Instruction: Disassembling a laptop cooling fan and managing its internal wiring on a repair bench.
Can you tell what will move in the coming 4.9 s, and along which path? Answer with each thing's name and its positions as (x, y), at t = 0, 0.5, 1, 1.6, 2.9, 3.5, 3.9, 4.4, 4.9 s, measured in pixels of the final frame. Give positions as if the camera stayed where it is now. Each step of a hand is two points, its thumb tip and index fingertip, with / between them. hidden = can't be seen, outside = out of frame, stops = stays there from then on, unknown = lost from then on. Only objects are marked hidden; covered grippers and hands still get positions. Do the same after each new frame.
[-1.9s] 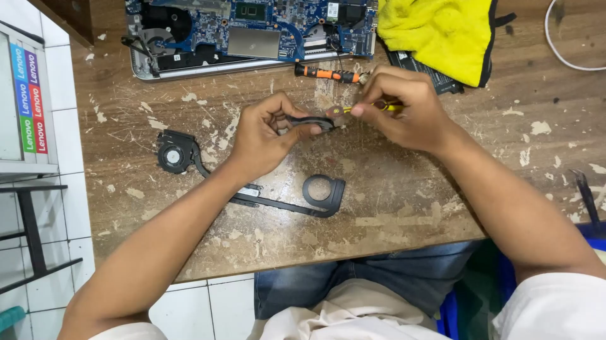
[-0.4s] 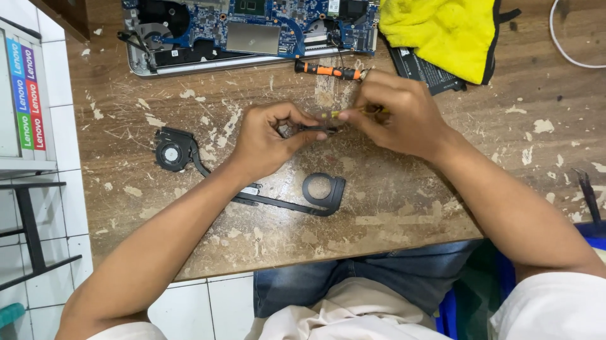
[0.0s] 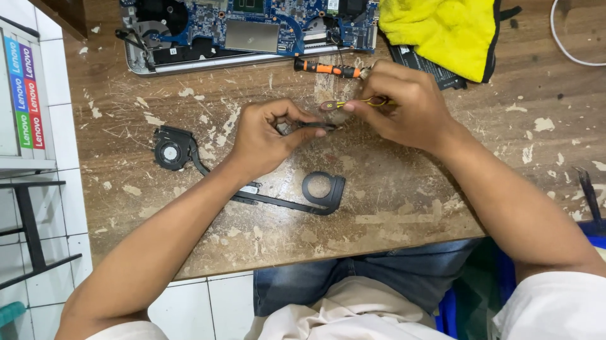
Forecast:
small black and silver laptop cooling fan: (307, 126) (310, 121) (310, 121) (309, 121) (312, 120) (307, 121) (309, 115) (306, 121) (305, 112)
yellow-handled toothbrush: (362, 103) (366, 110) (365, 106) (359, 102) (365, 97) (359, 116) (367, 113) (366, 114) (364, 103)
left hand: (322, 135)/(313, 125) (317, 129)/(302, 117) (318, 128)/(298, 121) (311, 126)/(295, 119) (317, 129)/(295, 124) (321, 129)/(301, 127) (301, 125)/(292, 125) (317, 128)/(291, 124) (308, 118)/(288, 111)
right hand: (346, 106)/(363, 107) (349, 111)/(364, 113) (350, 108)/(365, 110) (339, 98)/(355, 105) (353, 95)/(370, 104) (339, 118)/(360, 119) (353, 116)/(373, 118) (354, 117)/(371, 117) (349, 100)/(366, 108)

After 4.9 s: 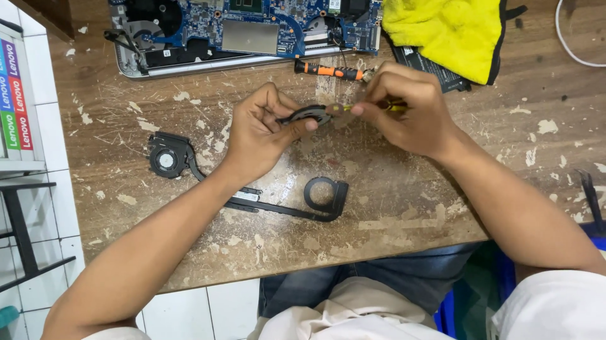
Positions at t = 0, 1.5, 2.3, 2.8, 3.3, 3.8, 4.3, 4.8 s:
small black and silver laptop cooling fan: (307, 117) (307, 119) (314, 129) stops
left hand: (309, 124)/(288, 116) (309, 123)/(289, 111) (325, 139)/(303, 129) (322, 132)/(305, 127) stops
right hand: (352, 104)/(369, 112) (345, 107)/(362, 115) (348, 112)/(367, 117) (342, 108)/(362, 115) (346, 108)/(367, 116) (340, 113)/(358, 117) (353, 97)/(370, 107) (341, 109)/(362, 115)

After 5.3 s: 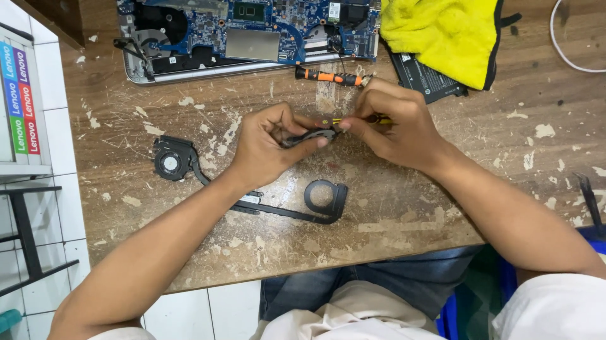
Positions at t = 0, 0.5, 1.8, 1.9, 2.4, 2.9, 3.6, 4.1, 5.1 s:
yellow-handled toothbrush: (358, 121) (361, 111) (372, 99) (376, 103) (367, 118) (362, 119) stops
left hand: (323, 145)/(305, 138) (323, 138)/(305, 133) (311, 137)/(295, 149) (307, 131)/(289, 144) (323, 142)/(302, 137) (317, 137)/(294, 131) (316, 134)/(293, 131) (321, 135)/(298, 131) (325, 141)/(305, 135)
right hand: (338, 117)/(359, 122) (345, 109)/(363, 116) (357, 97)/(370, 103) (364, 99)/(373, 105) (352, 115)/(364, 118) (343, 116)/(359, 120) stops

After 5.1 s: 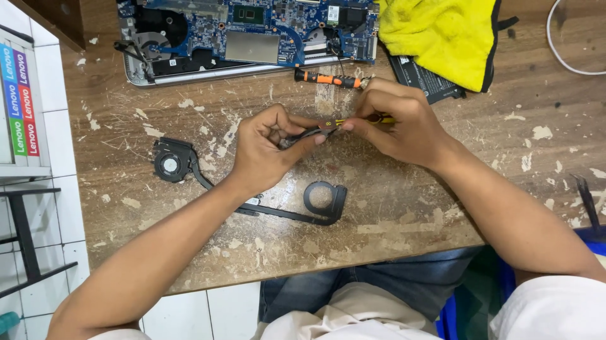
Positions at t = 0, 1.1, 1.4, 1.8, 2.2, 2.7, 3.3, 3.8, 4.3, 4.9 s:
yellow-handled toothbrush: (360, 121) (368, 112) (368, 108) (368, 108) (371, 108) (367, 127) (365, 113) (360, 126) (363, 109) (364, 111)
right hand: (341, 118)/(357, 122) (353, 105)/(364, 113) (351, 104)/(364, 110) (354, 103)/(368, 111) (355, 102)/(370, 109) (350, 131)/(367, 130) (351, 111)/(367, 117) (340, 127)/(356, 129) (350, 106)/(365, 112) (347, 107)/(361, 113)

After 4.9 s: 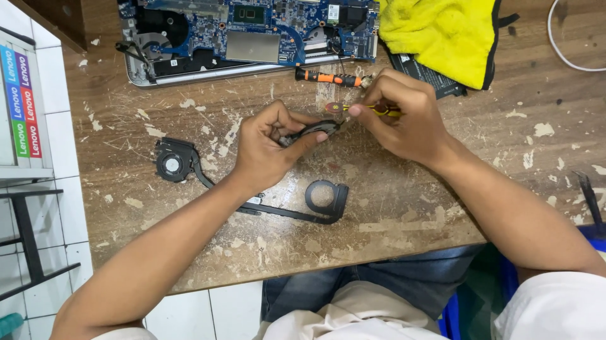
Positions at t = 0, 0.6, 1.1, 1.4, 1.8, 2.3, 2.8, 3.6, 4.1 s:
yellow-handled toothbrush: (365, 110) (371, 114) (369, 108) (366, 105) (362, 124) (364, 127) (361, 126) stops
left hand: (325, 138)/(305, 131) (320, 131)/(317, 116) (320, 133)/(321, 121) (325, 133)/(324, 122) (323, 137)/(322, 125) (318, 132)/(314, 124) (316, 134)/(313, 128) (316, 132)/(312, 128) (322, 139)/(321, 135)
right hand: (348, 105)/(362, 112) (357, 109)/(367, 116) (352, 105)/(367, 112) (351, 102)/(366, 108) (343, 124)/(359, 126) (345, 130)/(362, 131) (341, 128)/(357, 129) (341, 124)/(358, 127) (337, 125)/(353, 127)

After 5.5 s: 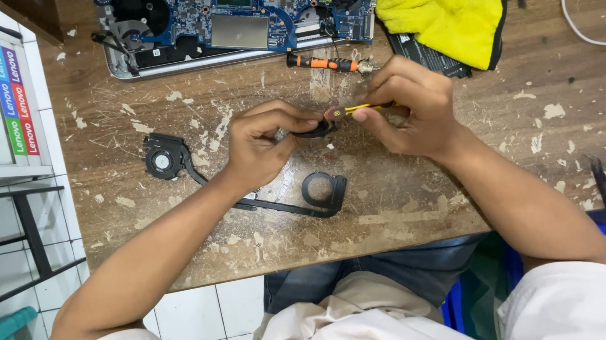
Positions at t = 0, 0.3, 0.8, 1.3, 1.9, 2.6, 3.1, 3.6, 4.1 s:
small black and silver laptop cooling fan: (311, 128) (309, 128) (309, 124) (305, 117) (309, 119) (304, 109) (305, 110) (306, 110) (309, 113)
yellow-handled toothbrush: (366, 108) (359, 120) (368, 97) (364, 106) (356, 113) (351, 117) (352, 118) (354, 119) (375, 89)
left hand: (305, 128)/(314, 126) (299, 127)/(310, 129) (309, 129)/(306, 125) (311, 125)/(293, 99) (312, 122)/(318, 95) (301, 106)/(305, 81) (304, 108)/(307, 83) (304, 109)/(308, 84) (310, 114)/(311, 87)
right hand: (354, 112)/(366, 108) (345, 131)/(365, 124) (353, 101)/(369, 100) (351, 109)/(366, 108) (339, 122)/(355, 119) (332, 120)/(354, 119) (333, 119)/(355, 120) (332, 122)/(357, 122) (361, 87)/(376, 95)

